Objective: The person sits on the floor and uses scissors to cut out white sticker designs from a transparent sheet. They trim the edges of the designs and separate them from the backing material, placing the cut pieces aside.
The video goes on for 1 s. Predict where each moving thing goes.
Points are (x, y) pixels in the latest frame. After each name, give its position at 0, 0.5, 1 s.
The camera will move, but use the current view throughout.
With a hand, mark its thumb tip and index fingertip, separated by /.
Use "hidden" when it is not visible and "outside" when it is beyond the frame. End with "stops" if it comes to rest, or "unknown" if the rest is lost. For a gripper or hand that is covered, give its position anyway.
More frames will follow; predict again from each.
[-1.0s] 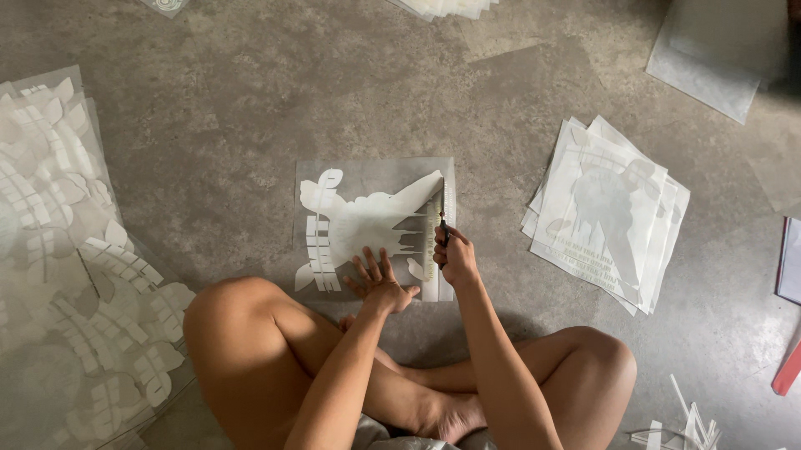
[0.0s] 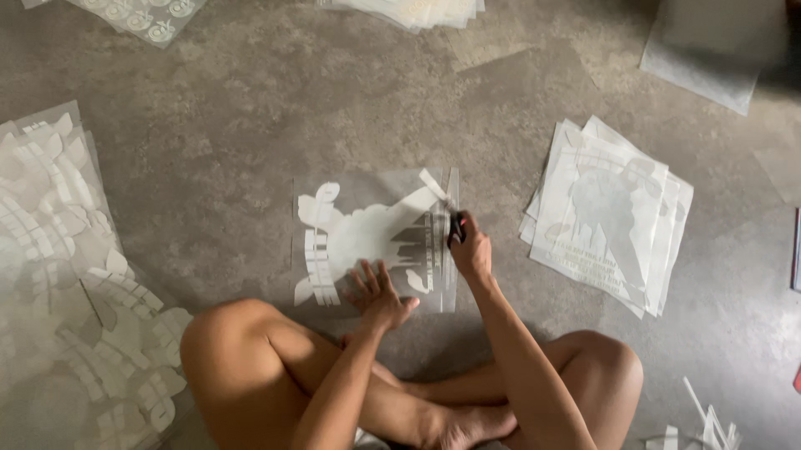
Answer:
black-handled scissors: (454, 220) (728, 350) outside
transparent sheet with white sticker design: (373, 240) (376, 220) (559, 145)
narrow translucent edge strip: (447, 238) (651, 333) hidden
left hand: (418, 300)/(379, 263) (441, 275)/(403, 240) (529, 205)/(554, 187)
right hand: (448, 237)/(459, 213) (694, 355)/(720, 351) outside

